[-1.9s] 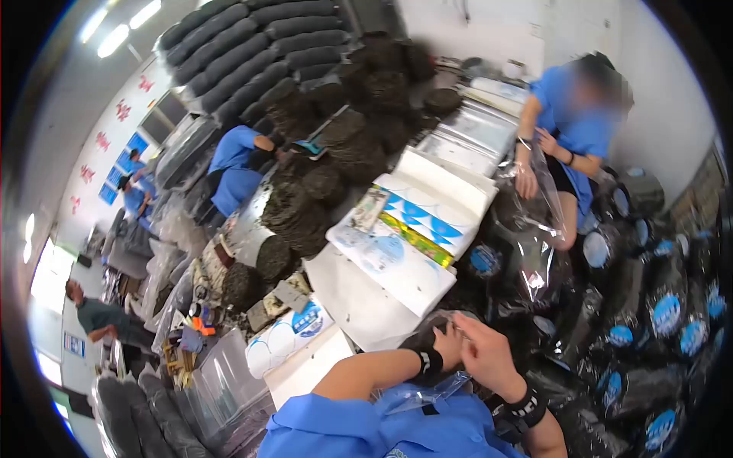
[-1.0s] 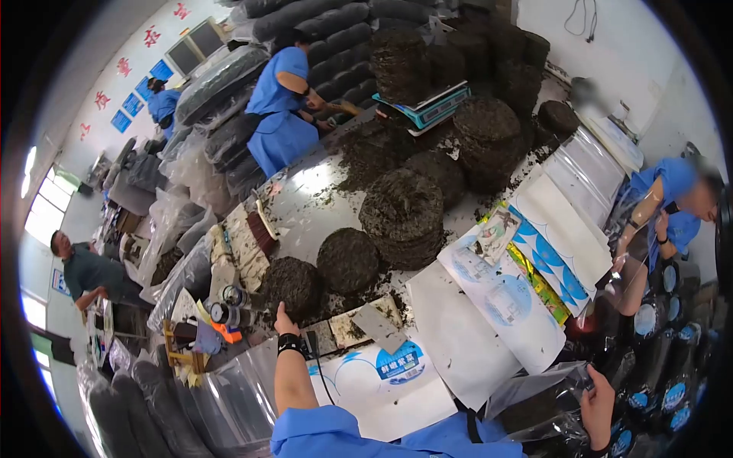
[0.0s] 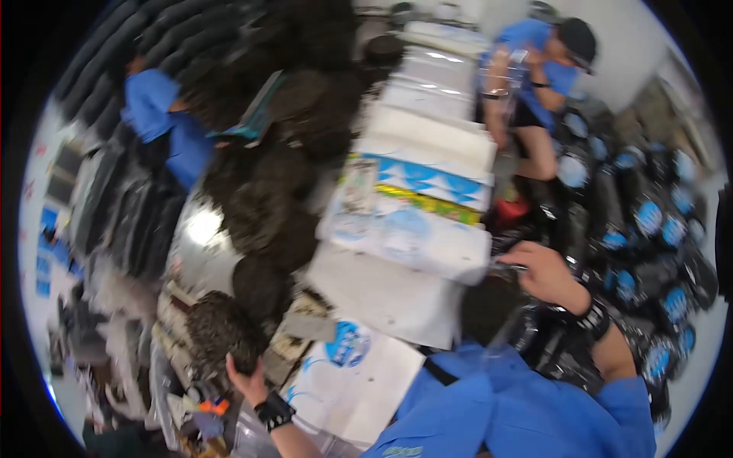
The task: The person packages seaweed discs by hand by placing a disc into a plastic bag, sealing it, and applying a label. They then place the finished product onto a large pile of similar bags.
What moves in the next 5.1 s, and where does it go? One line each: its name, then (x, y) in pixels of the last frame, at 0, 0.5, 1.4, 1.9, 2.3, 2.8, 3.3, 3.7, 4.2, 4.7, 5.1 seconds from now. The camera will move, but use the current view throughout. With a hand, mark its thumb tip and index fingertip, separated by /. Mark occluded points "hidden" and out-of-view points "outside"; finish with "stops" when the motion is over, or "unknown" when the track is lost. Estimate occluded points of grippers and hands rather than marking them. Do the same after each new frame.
clear plastic bag of seaweed discs: (495, 311) (552, 316) (533, 320) (494, 311) (485, 308) (489, 309) (503, 313) (544, 318) (550, 336) (565, 314) (607, 307)
dark round seaweed disc stack: (221, 332) (558, 320) hidden hidden hidden hidden hidden hidden hidden hidden hidden
dark round seaweed disc stack: (261, 286) (261, 286) (261, 286) (261, 286) (251, 284) (233, 329) (236, 325) (515, 310) (518, 339) (538, 307) (594, 308)
thin dark seaweed disc stack: hidden (236, 336) (236, 336) (236, 336) (236, 336) (243, 340) (240, 335) (505, 326) hidden hidden hidden
left hand: (228, 357)/(232, 346) (509, 354)/(510, 318) (522, 323)/(520, 308) (253, 310)/(258, 317) (248, 301)/(244, 320) (235, 347)/(239, 358) (237, 357)/(241, 343) (493, 356)/(476, 316) (527, 315)/(526, 303) (540, 318)/(524, 314) (569, 369)/(572, 361)
right hand: (526, 274)/(504, 259) (555, 282)/(541, 264) (556, 301)/(545, 276) (537, 292)/(525, 262) (520, 288)/(507, 254) (530, 281)/(520, 249) (525, 268)/(512, 260) (549, 274)/(532, 263) (576, 291)/(564, 286) (600, 276)/(595, 267) (627, 260)/(629, 253)

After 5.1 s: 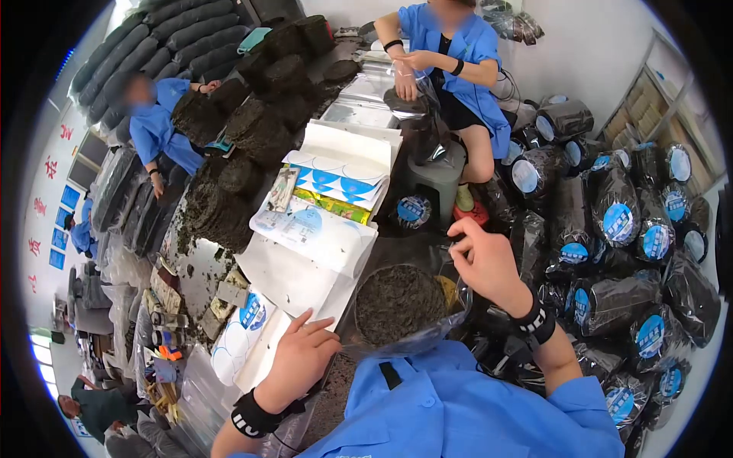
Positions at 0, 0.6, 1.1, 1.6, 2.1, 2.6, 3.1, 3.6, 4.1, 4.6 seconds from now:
clear plastic bag of seaweed discs: (403, 303) (400, 321) (402, 325) (398, 327) (396, 327) (394, 328) (399, 326) (398, 313) (371, 307) (369, 303)
dark round seaweed disc stack: (399, 303) (406, 320) (409, 325) (405, 326) (403, 327) (404, 328) (410, 330) (397, 313) (373, 307) (370, 305)
left hand: (333, 356)/(339, 349) (407, 294)/(410, 291) (412, 306)/(417, 302) (415, 306)/(418, 301) (409, 300)/(408, 300) (410, 314)/(410, 312) (422, 310)/(421, 308) (364, 311)/(364, 307) (284, 264)/(285, 264) (288, 258)/(287, 254)
right hand: (457, 250)/(455, 240) (439, 299)/(441, 295) (440, 309)/(442, 305) (439, 308)/(444, 311) (440, 307)/(442, 308) (433, 313)/(437, 314) (436, 316)/(438, 317) (442, 304)/(447, 305) (435, 290)/(435, 291) (429, 289)/(429, 291)

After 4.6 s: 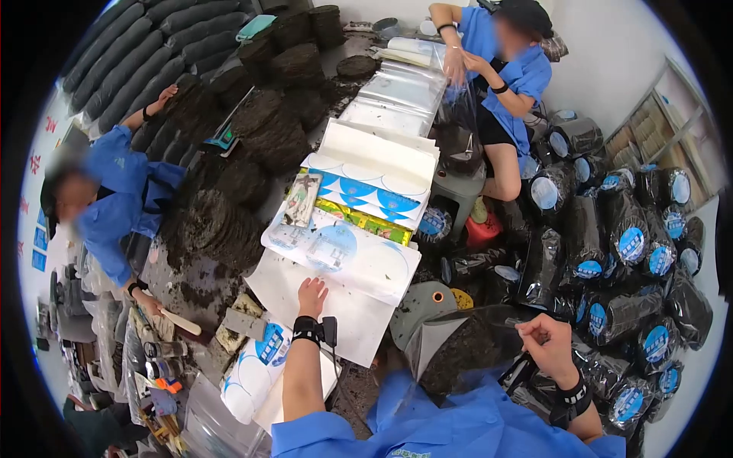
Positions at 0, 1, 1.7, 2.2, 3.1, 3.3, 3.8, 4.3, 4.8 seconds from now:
clear plastic bag of seaweed discs: (460, 349) (496, 362) (474, 348) (454, 346) (449, 343) (452, 343) (456, 353) stops
dark round seaweed disc stack: (460, 352) (498, 362) hidden hidden hidden hidden hidden hidden hidden
left hand: (312, 281)/(308, 275) (408, 389)/(406, 385) (440, 365)/(441, 362) (390, 364)/(394, 366) (391, 347)/(398, 350) (403, 355)/(402, 350) (389, 356)/(394, 359) (404, 375)/(414, 368) (409, 387)/(383, 365)
right hand: (525, 332)/(527, 334) (553, 330)/(556, 328) (514, 332)/(511, 319) (501, 312)/(499, 316) (493, 313)/(491, 318) (499, 314)/(494, 315) (503, 326)/(501, 322) (504, 347)/(490, 346) (436, 369)/(425, 338)

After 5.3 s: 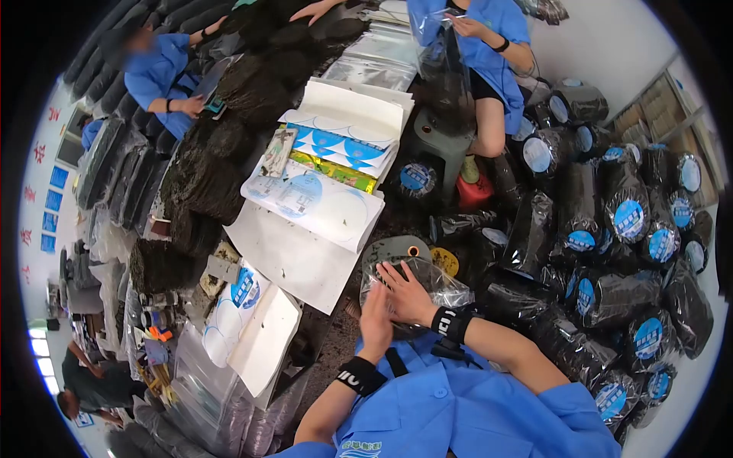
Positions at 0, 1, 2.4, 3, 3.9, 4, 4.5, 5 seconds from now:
clear plastic bag of seaweed discs: (412, 295) (409, 283) (395, 281) (367, 292) (393, 292) (398, 287) (406, 287) (407, 288)
pale blue round label: (299, 194) (299, 194) (299, 194) (299, 194) (397, 277) (394, 297) (402, 291) (407, 288)
left hand: (392, 306)/(379, 285) (428, 319)/(432, 283) (395, 328)/(401, 302) (383, 333)/(393, 304) (386, 339)/(398, 304) (394, 336)/(409, 306) (395, 332)/(399, 300) (380, 289)/(378, 292)
right hand: (383, 314)/(375, 279) (439, 287)/(440, 265) (292, 220)/(288, 211) (288, 204)/(295, 193) (405, 310)/(413, 276) (402, 328)/(411, 292) (393, 299)/(400, 265) (461, 269)/(460, 265)

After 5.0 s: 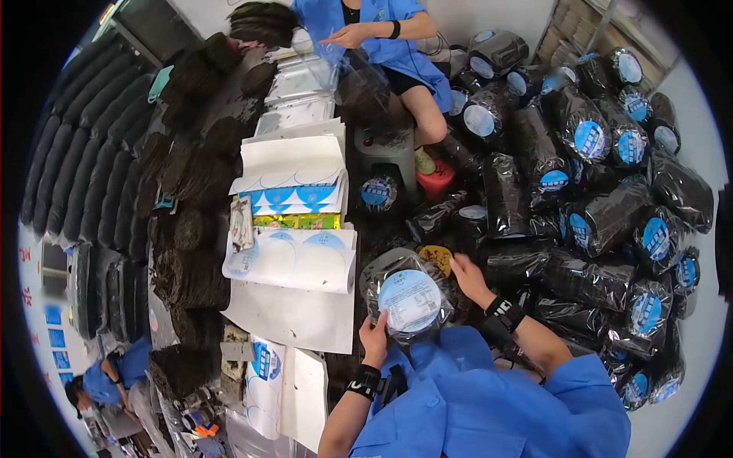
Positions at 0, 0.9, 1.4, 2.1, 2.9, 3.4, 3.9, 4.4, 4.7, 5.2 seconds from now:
clear plastic bag of seaweed discs: (409, 301) (447, 291) (432, 302) (429, 301) (424, 293) (416, 290) (418, 291) (416, 292) (409, 297) (398, 304)
left hand: (385, 313)/(385, 315) (388, 338)/(394, 339) (399, 316)/(394, 320) (388, 334)/(369, 329) (396, 315)/(379, 297) (377, 310)/(369, 300) (421, 309)/(404, 287) (411, 306)/(395, 287) (290, 366)/(287, 365) (279, 368)/(274, 364)
right hand: (450, 263)/(448, 259) (522, 248)/(512, 248) (420, 310)/(411, 301) (400, 308)/(396, 282) (489, 252)/(487, 246) (458, 274)/(454, 260) (434, 298)/(429, 276) (424, 325)/(419, 297) (421, 322)/(412, 302) (415, 320)/(403, 305)

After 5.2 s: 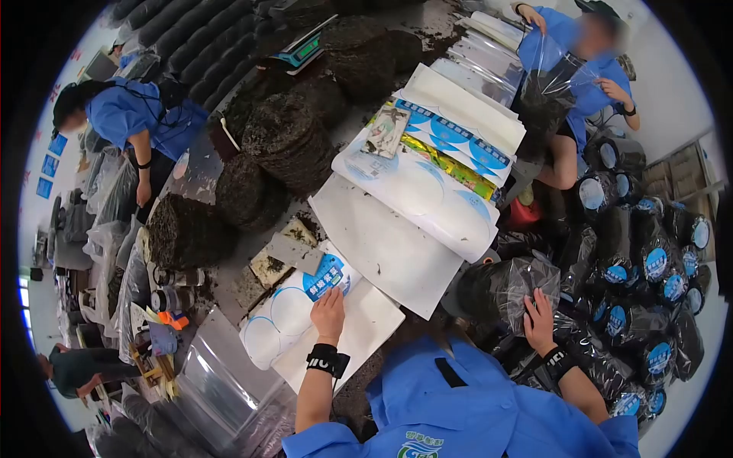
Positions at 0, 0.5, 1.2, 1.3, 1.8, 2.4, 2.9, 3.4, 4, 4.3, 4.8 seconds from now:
clear plastic bag of seaweed discs: (521, 295) (536, 298) (541, 298) (544, 300) (545, 304) (569, 361) outside hidden hidden hidden hidden
bright blue round label: (326, 278) (403, 254) (552, 299) (545, 305) (544, 307) (562, 360) outside hidden hidden hidden hidden
left hand: (340, 298)/(339, 291) (406, 307)/(405, 286) (556, 316)/(557, 305) (556, 302)/(557, 291) (551, 313)/(562, 279) (565, 316)/(560, 315) (560, 357)/(559, 353) (509, 318)/(505, 311) (330, 366)/(328, 365) (254, 376)/(254, 378) (244, 375)/(249, 376)
right hand: (528, 316)/(527, 298) (532, 319)/(534, 302) (529, 331)/(532, 312) (528, 334)/(531, 318) (552, 318)/(555, 318) (575, 386)/(582, 380) outside (499, 452)/(497, 457) (562, 297)/(561, 294) (495, 305)/(491, 301) (407, 311)/(407, 305)

